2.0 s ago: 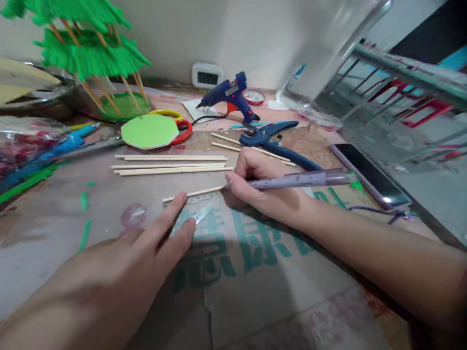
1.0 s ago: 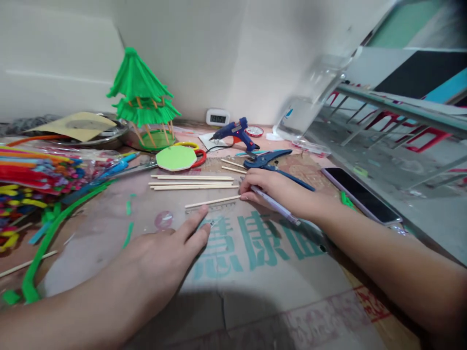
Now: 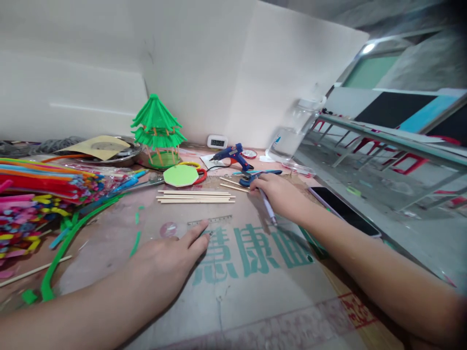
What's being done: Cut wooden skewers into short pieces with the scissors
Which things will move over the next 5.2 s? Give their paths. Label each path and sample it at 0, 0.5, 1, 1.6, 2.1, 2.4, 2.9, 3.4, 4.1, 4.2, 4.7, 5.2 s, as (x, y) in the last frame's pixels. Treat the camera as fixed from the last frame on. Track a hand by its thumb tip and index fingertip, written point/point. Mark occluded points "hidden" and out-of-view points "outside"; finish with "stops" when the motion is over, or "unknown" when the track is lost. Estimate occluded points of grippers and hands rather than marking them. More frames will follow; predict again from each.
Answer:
purple pen: (267, 205) (263, 209) (288, 199) (270, 212) (225, 228) (239, 227) (242, 226) stops
wooden skewer: (236, 189) (237, 192) (252, 185) (187, 209) (183, 222) (200, 215) (206, 215) stops
left hand: (176, 252)/(206, 240) (176, 251)/(206, 239) (176, 253)/(206, 240) (179, 252)/(206, 240) (184, 254)/(203, 243) (182, 252)/(204, 243) (179, 254)/(201, 246) (180, 264)/(204, 243) (188, 261)/(203, 243) (186, 261)/(203, 243) (186, 261)/(205, 242) (190, 262)/(205, 241)
right hand: (253, 188)/(251, 192) (251, 193)/(249, 195) (249, 187)/(250, 187) (240, 189)/(235, 192) (200, 213)/(201, 214) (212, 213)/(212, 215) (216, 215)/(210, 215) (219, 216)/(215, 217) (218, 217)/(210, 216) stops

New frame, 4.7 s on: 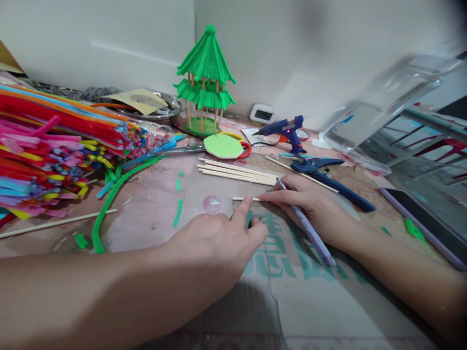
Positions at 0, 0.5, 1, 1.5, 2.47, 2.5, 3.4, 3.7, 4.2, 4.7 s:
left hand: (230, 243)/(249, 227) (235, 245)/(250, 226) (238, 250)/(253, 228) (245, 246)/(254, 226) (241, 234)/(249, 224) (241, 232)/(248, 223) (230, 230)/(248, 223) (233, 249)/(249, 224) (232, 248)/(253, 227) (234, 232)/(250, 223)

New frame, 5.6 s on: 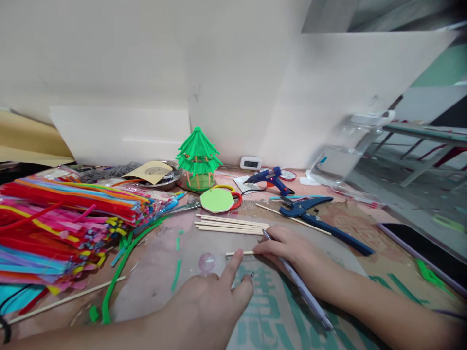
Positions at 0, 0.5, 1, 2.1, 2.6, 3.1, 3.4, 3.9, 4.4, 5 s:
purple pen: (298, 281) (302, 275) (316, 277) (307, 271) (301, 273) (296, 272) (299, 268) (292, 270) stops
wooden skewer: (250, 253) (258, 253) (261, 254) (258, 253) (257, 253) (256, 252) (257, 251) (253, 252) stops
left hand: (221, 315)/(244, 283) (217, 307)/(243, 283) (215, 307)/(242, 285) (220, 315)/(243, 284) (219, 314)/(241, 288) (219, 312)/(244, 283) (212, 322)/(244, 284) (227, 311)/(247, 286) stops
right hand: (263, 254)/(254, 257) (269, 244)/(260, 248) (273, 234)/(270, 243) (271, 242)/(272, 249) (270, 249)/(272, 255) (271, 248)/(272, 256) (273, 248)/(273, 253) (267, 251)/(262, 254) stops

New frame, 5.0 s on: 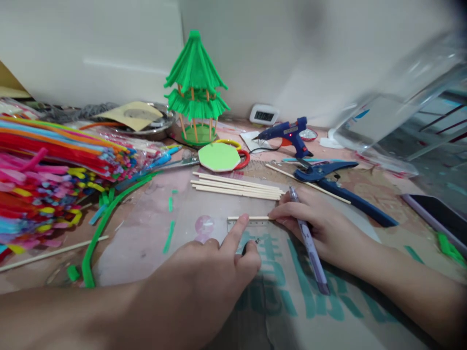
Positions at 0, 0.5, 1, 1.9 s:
left hand: (230, 275)/(248, 249) (223, 268)/(247, 245) (219, 277)/(245, 250) (228, 273)/(247, 251)

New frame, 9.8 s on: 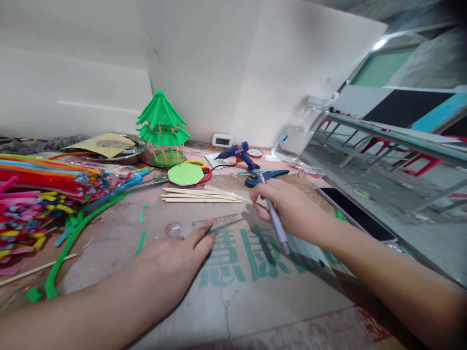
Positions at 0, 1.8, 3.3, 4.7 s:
purple pen: (274, 216) (274, 209) (243, 214) (245, 218)
wooden skewer: (247, 200) (274, 178) (218, 215) (219, 216)
left hand: (181, 253)/(211, 240) (187, 250)/(213, 238) (181, 263)/(208, 241) (196, 263)/(213, 245)
right hand: (262, 205)/(257, 206) (241, 199)/(241, 196) (226, 211)/(223, 216) (229, 214)/(223, 216)

